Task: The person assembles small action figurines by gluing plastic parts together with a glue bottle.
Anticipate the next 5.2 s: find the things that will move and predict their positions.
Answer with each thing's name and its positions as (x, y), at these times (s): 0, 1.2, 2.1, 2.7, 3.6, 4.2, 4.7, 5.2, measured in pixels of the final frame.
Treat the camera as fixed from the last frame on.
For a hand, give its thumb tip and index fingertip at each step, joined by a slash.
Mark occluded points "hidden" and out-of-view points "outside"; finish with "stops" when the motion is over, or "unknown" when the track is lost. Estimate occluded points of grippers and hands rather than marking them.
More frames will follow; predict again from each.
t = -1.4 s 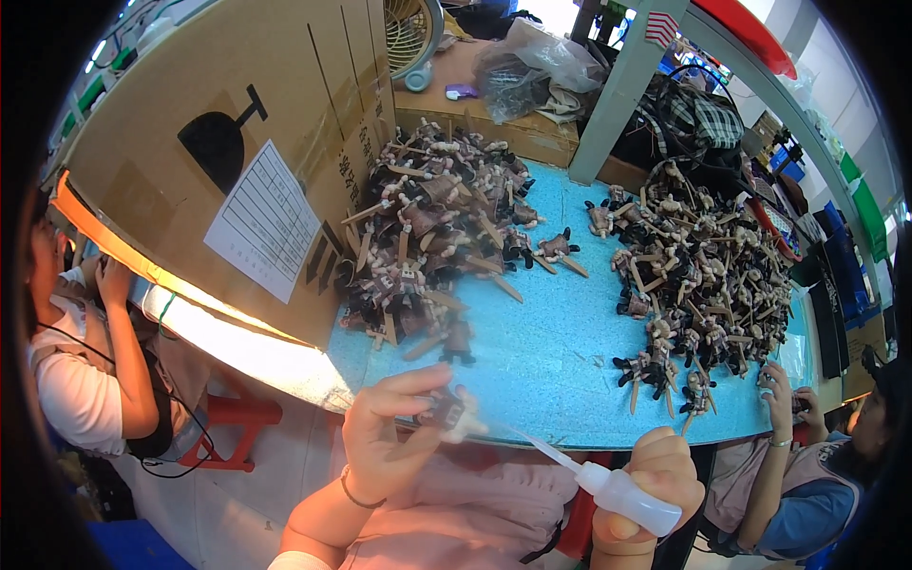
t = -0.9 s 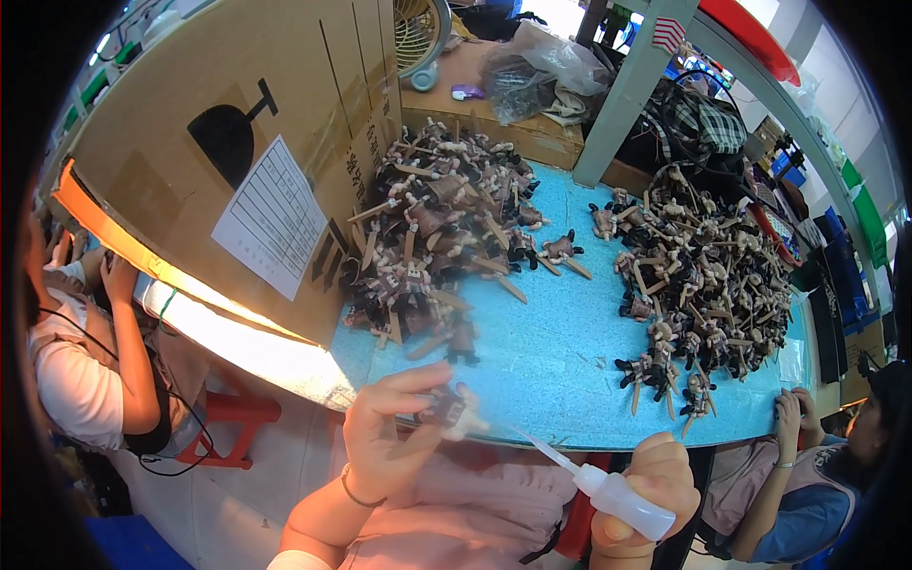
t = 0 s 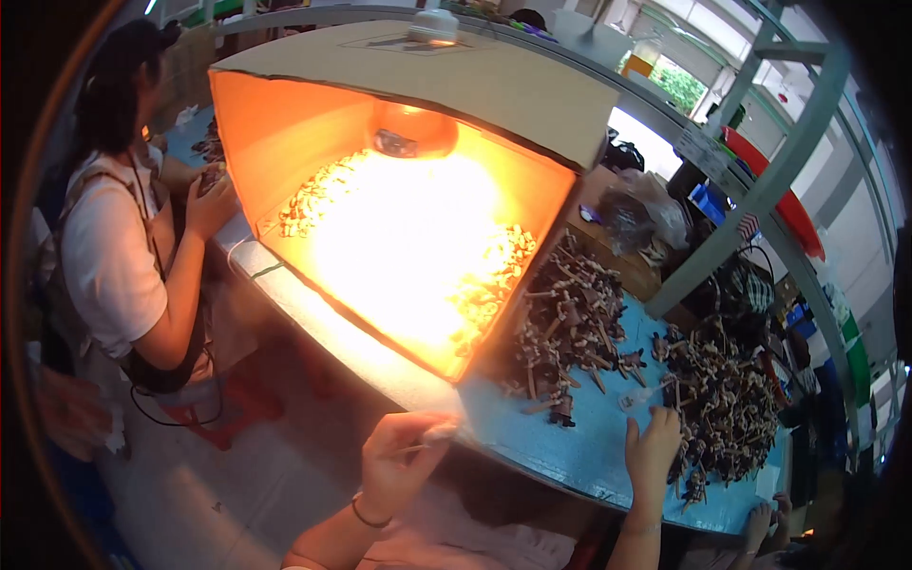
brown action figurine with sword: (439, 433) (387, 413) (646, 458) (637, 447) (658, 456) (668, 461) (663, 454) (645, 466)
small beige plastic figurine head: hidden hidden (599, 458) (586, 450) (606, 453) (617, 464) (612, 451) (602, 467)
left hand: (445, 439)/(432, 421) (388, 432)/(378, 404) (565, 492)/(578, 460) (571, 475)/(577, 451) (585, 507)/(601, 451) (612, 508)/(617, 452) (594, 506)/(611, 431) (573, 506)/(607, 443)
right hand: (626, 418)/(642, 410) (454, 421)/(453, 407) (603, 466)/(617, 450) (608, 469)/(624, 456) (585, 496)/(613, 449) (608, 511)/(616, 457) (597, 497)/(601, 449) (593, 510)/(609, 463)

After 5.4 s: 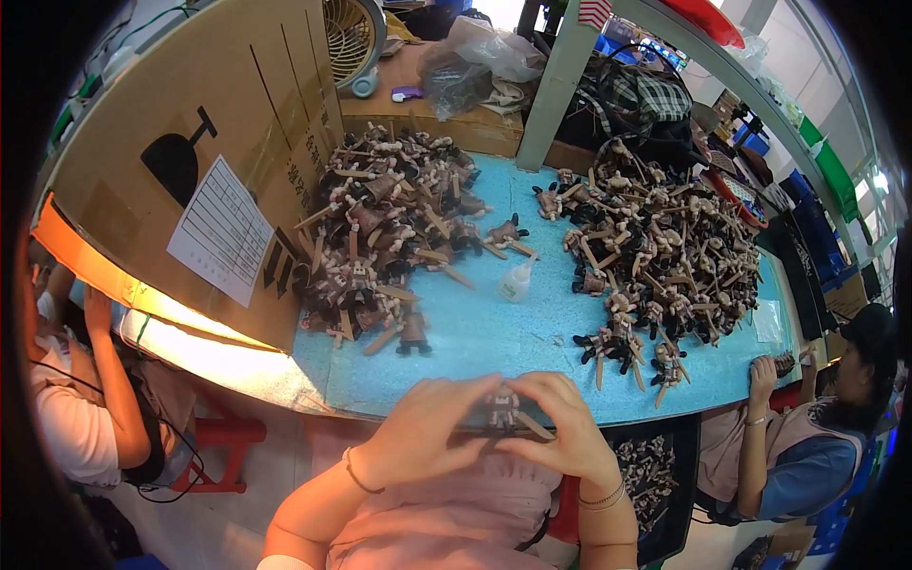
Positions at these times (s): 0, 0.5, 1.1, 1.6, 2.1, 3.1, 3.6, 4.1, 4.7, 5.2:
white glue bottle with long nozzle: (516, 281) (516, 281) (576, 287) (598, 367) (599, 480) (590, 486) (596, 494) (600, 489) (588, 494) (605, 471)
brown action figurine with sword: (502, 410) (567, 339) stops
brown action figurine with sword: (412, 331) (418, 332) (447, 345) (448, 364) (431, 400) (425, 400) (422, 398) (420, 400) (415, 400) (414, 406)
left hand: (477, 446)/(492, 376) (418, 351)/(403, 329) (441, 361)/(420, 342) (448, 380)/(435, 356) (427, 404)/(402, 402) (419, 407)/(396, 406) (417, 406)/(394, 401) (421, 412)/(388, 397) (423, 415)/(384, 395) (417, 421)/(382, 398)
right hand: (503, 445)/(512, 386) (542, 349)/(580, 301) (553, 302)/(560, 276) (603, 378)/(607, 359) (570, 532)/(614, 461) (558, 530)/(607, 462) (569, 537)/(613, 467) (562, 545)/(608, 468) (554, 535)/(605, 467) (592, 521)/(616, 443)

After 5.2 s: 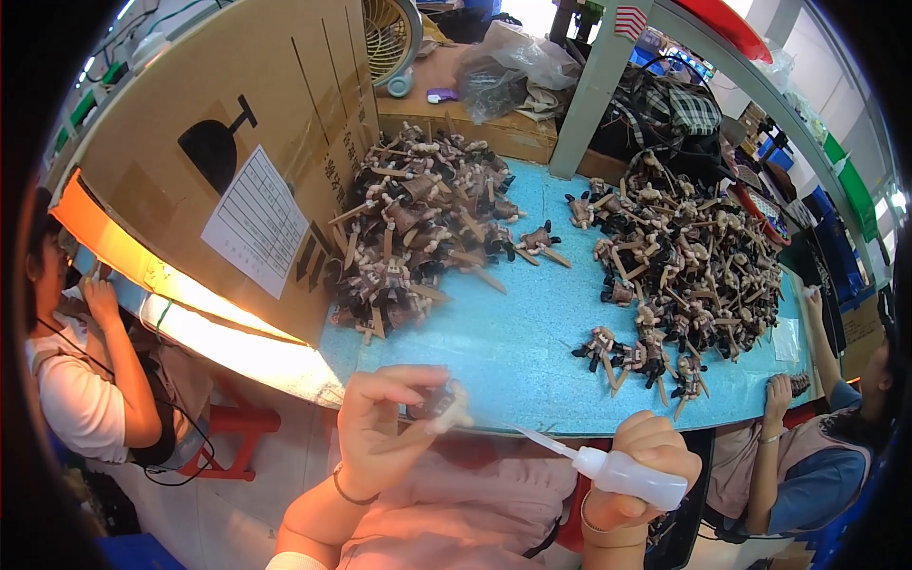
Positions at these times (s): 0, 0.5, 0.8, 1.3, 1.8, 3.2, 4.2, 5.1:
white glue bottle with long nozzle: (633, 477) (634, 482) (620, 483) (630, 458) (544, 276) hidden (536, 273) (536, 273)
brown action figurine with sword: (445, 406) (443, 405) (443, 407) (428, 397) (386, 408) (224, 418) (447, 433) (437, 417)
small beige plastic figurine head: hidden hidden hidden hidden hidden (301, 396) (450, 412) (446, 398)
left hand: (445, 421)/(413, 396) (443, 422)/(411, 396) (443, 424)/(411, 399) (438, 419)/(397, 392) (397, 420)/(362, 403) (237, 431)/(219, 415) (437, 458)/(423, 425) (440, 428)/(410, 419)
right hand: (615, 527)/(641, 451) (613, 533)/(643, 457) (591, 532)/(633, 456) (624, 484)/(640, 426) (536, 286)/(548, 271) (282, 392)/(267, 379) (474, 424)/(459, 406) (459, 422)/(462, 409)

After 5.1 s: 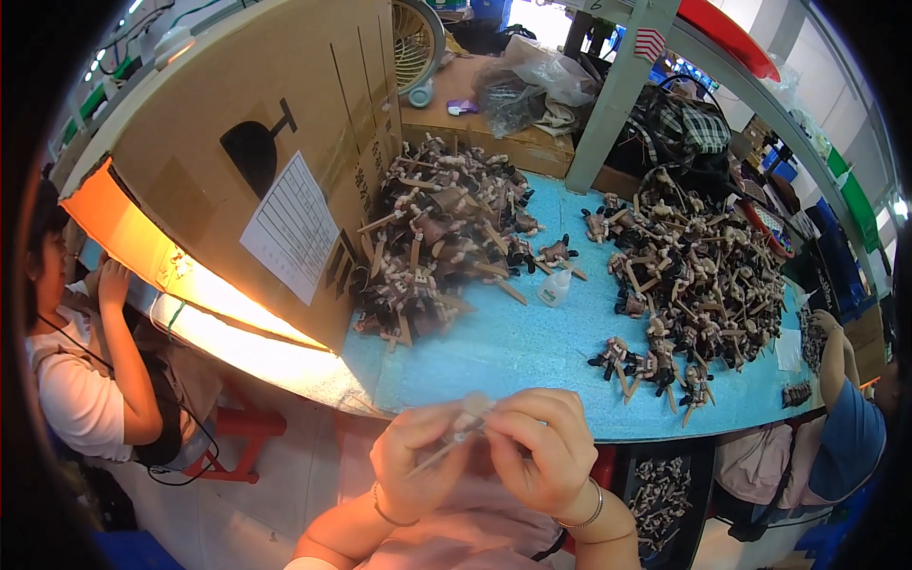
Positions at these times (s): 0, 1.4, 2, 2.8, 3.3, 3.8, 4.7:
brown action figurine with sword: (467, 423) (536, 436) (538, 418) (551, 418) (549, 427) (607, 418) hidden
small beige plastic figurine head: (476, 405) (532, 413) (534, 394) (554, 396) (552, 407) hidden hidden
left hand: (466, 434)/(441, 425) (523, 456)/(516, 404) (541, 479)/(523, 378) (537, 465)/(541, 384) (536, 462)/(552, 391) (545, 461)/(558, 402) (478, 387)/(473, 385)
right hand: (490, 427)/(496, 415) (520, 490)/(529, 401) (518, 455)/(533, 372) (540, 455)/(554, 387) (543, 469)/(564, 404) (592, 446)/(624, 404) (575, 334)/(603, 296)

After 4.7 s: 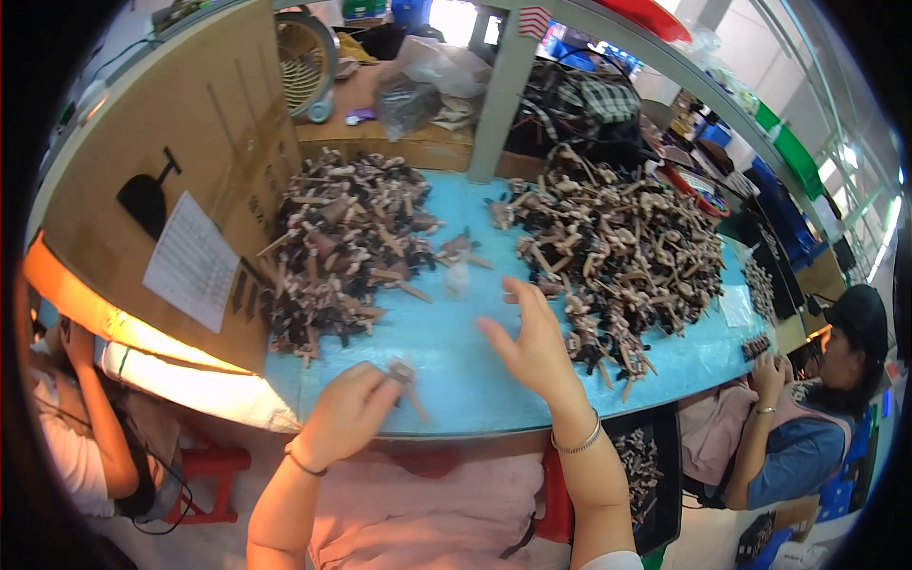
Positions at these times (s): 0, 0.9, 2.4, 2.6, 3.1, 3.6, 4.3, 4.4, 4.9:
white glue bottle with long nozzle: (457, 278) (537, 338) (537, 476) (533, 478) (544, 488) (535, 489) (538, 490) (537, 487) (554, 475)
brown action figurine with sword: (400, 378) (370, 375) (383, 404) (383, 403) (377, 402) (377, 403) (374, 407) (372, 409) (374, 416)
left hand: (391, 391)/(388, 389) (372, 391)/(358, 364) (376, 412)/(357, 407) (373, 411)/(354, 408) (366, 411)/(349, 403) (364, 411)/(349, 402) (378, 423)/(347, 405) (378, 425)/(348, 405) (380, 433)/(348, 411)
right hand: (482, 325)/(507, 282) (536, 344)/(527, 326) (488, 501)/(533, 455) (504, 529)/(539, 458) (517, 526)/(560, 461) (504, 531)/(547, 464) (510, 537)/(552, 466) (511, 536)/(555, 462) (541, 522)/(570, 450)

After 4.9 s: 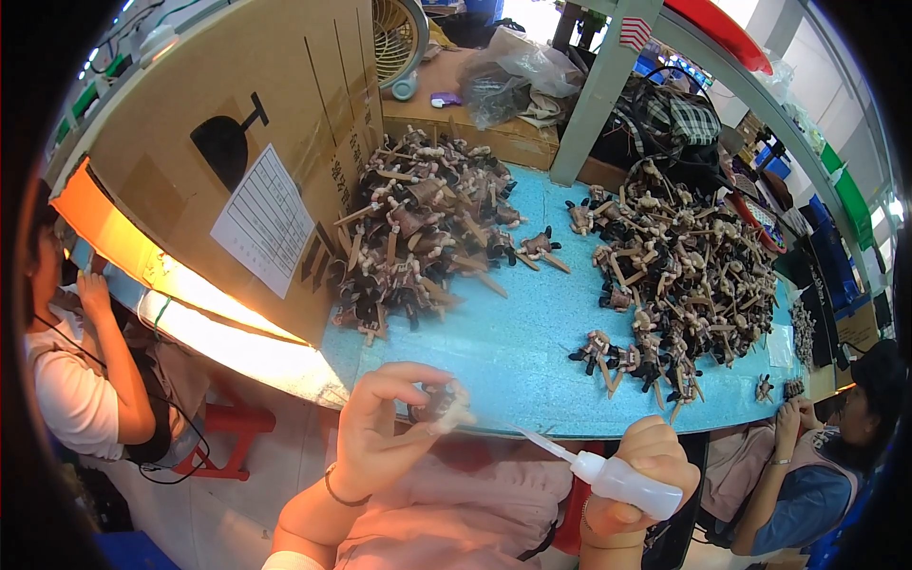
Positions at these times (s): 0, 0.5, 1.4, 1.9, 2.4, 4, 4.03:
white glue bottle with long nozzle: (628, 484) (627, 491) (609, 368) (559, 297) hidden (518, 300) (518, 300)
brown action figurine with sword: (445, 406) (444, 406) (406, 390) (332, 402) (198, 448) (395, 435) (400, 435)
left hand: (446, 424)/(420, 399) (446, 427)/(419, 399) (414, 408)/(389, 386) (341, 418)/(321, 397) (200, 450)/(194, 444) (405, 457)/(396, 418) (408, 459)/(400, 421)
right hand: (608, 529)/(638, 462) (594, 543)/(632, 471) (604, 376)/(618, 367) (550, 308)/(568, 289) (254, 309)/(260, 305) (432, 405)/(428, 392) (436, 408)/(432, 396)

